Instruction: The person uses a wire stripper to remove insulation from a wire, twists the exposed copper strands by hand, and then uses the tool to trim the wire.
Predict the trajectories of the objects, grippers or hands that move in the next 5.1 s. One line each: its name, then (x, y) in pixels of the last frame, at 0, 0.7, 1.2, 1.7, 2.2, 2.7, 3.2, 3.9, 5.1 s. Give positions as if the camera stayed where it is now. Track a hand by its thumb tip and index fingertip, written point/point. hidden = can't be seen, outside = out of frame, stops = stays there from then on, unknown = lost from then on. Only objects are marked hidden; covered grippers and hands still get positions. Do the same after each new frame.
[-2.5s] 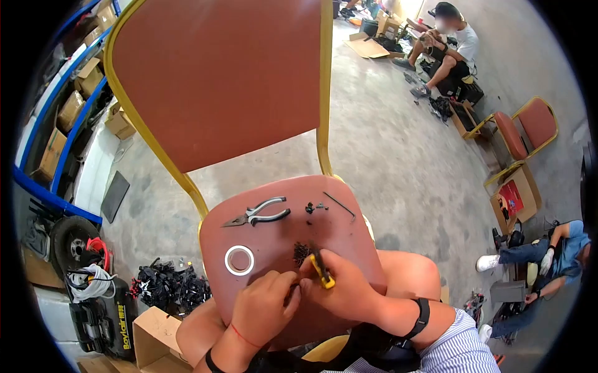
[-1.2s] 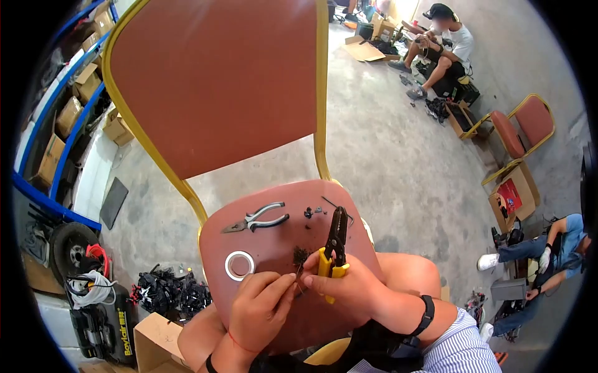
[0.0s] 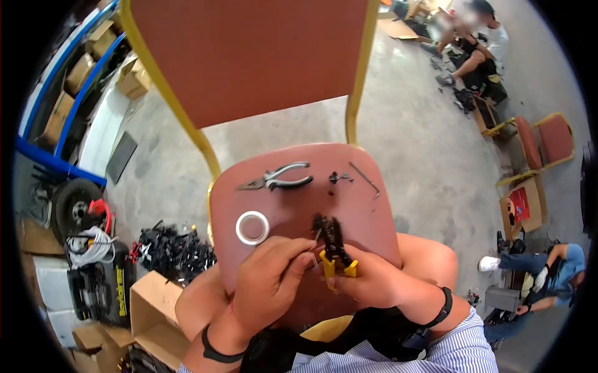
right hand: (329, 279)/(322, 260) (335, 280)/(320, 247) (337, 276)/(323, 241) (336, 273)/(326, 243) (335, 273)/(326, 246) (332, 270)/(324, 243) (331, 270)/(325, 242) (328, 268)/(329, 252) (319, 262)/(331, 255)

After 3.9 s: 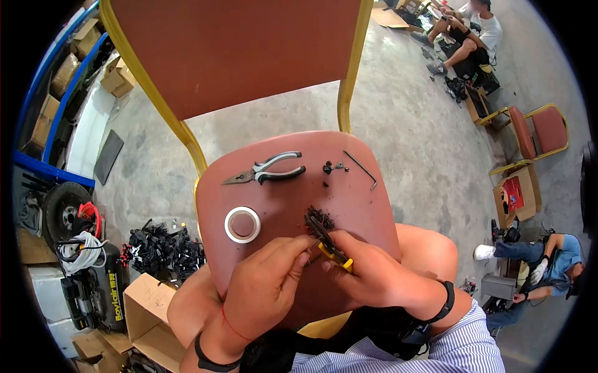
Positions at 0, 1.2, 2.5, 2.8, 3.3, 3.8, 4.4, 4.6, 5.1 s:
left hand: (305, 255)/(310, 240) (301, 262)/(307, 254) (301, 251)/(305, 239) (314, 260)/(319, 245) (309, 256)/(314, 237) stops
right hand: (327, 267)/(327, 250) (317, 261)/(329, 252) (322, 284)/(305, 263) (328, 282)/(311, 254) (326, 281)/(314, 251) (326, 281)/(313, 251) (324, 279)/(313, 251) (322, 276)/(316, 255) (322, 274)/(321, 257)

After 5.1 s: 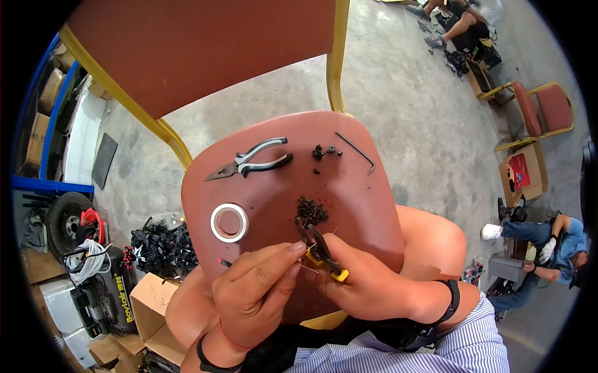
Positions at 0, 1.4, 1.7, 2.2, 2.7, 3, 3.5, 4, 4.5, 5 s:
yellow-handled wire stripper: (321, 254) (320, 254) (320, 244) (360, 219) (309, 285) (322, 283) stops
short black two-core wire: (301, 257) (293, 270) (288, 269) (227, 242) (268, 236) (317, 261) (323, 275) (316, 270) (321, 271) (318, 280)
left hand: (295, 266)/(299, 245) (287, 278)/(291, 261) (281, 281)/(282, 263) (219, 262)/(230, 239) (256, 256)/(264, 234) (302, 278)/(311, 257) (315, 289)/(322, 274) (306, 278)/(307, 265) (308, 276)/(311, 268) (297, 278)/(294, 279)
right hand: (311, 278)/(309, 259) (323, 260)/(321, 249) (314, 260)/(315, 249) (348, 237)/(357, 233) (318, 295)/(319, 260) (327, 281)/(325, 238) (334, 281)/(333, 271) (332, 269)/(332, 267) (337, 275)/(336, 269) (335, 278)/(333, 276)

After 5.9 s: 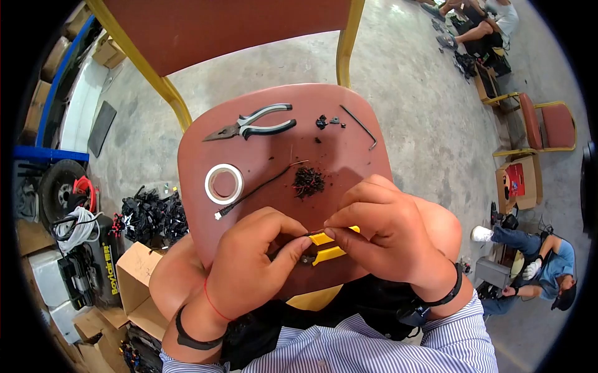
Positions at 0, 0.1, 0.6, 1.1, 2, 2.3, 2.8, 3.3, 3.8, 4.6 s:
short black two-core wire: (314, 233) (312, 231) (310, 231) (307, 245) (310, 228) (308, 227) (310, 227) (310, 228) (318, 229) (315, 241)
left hand: (305, 242)/(301, 236) (304, 242)/(299, 237) (282, 239)/(298, 230) (297, 249)/(306, 246) (306, 239)/(305, 232) (304, 238)/(306, 228) (305, 239)/(308, 230) (302, 238)/(306, 229) (307, 241)/(310, 229) (316, 262)/(321, 260)
right hand: (335, 234)/(333, 224) (336, 231)/(330, 222) (337, 236)/(328, 226) (329, 237)/(326, 228) (329, 241)/(328, 229) (324, 244)/(327, 237) (324, 234)/(328, 223) (341, 232)/(337, 207) (335, 232)/(334, 225) (327, 238)/(325, 231)

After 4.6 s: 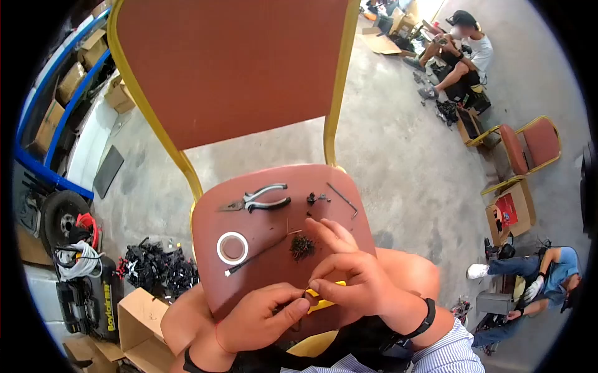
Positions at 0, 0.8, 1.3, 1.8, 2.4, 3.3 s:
short black two-core wire: (306, 291) (308, 302) (311, 297) (308, 300) (304, 307) (303, 293)
left hand: (307, 305)/(312, 305) (306, 312)/(293, 306) (307, 311)/(309, 299) (302, 310)/(299, 300) (304, 320)/(290, 310) (299, 303)/(297, 297)
right hand: (315, 288)/(313, 283) (315, 298)/(314, 292) (324, 295)/(323, 287) (321, 296)/(321, 292) (320, 303)/(320, 297) (302, 272)/(303, 277)

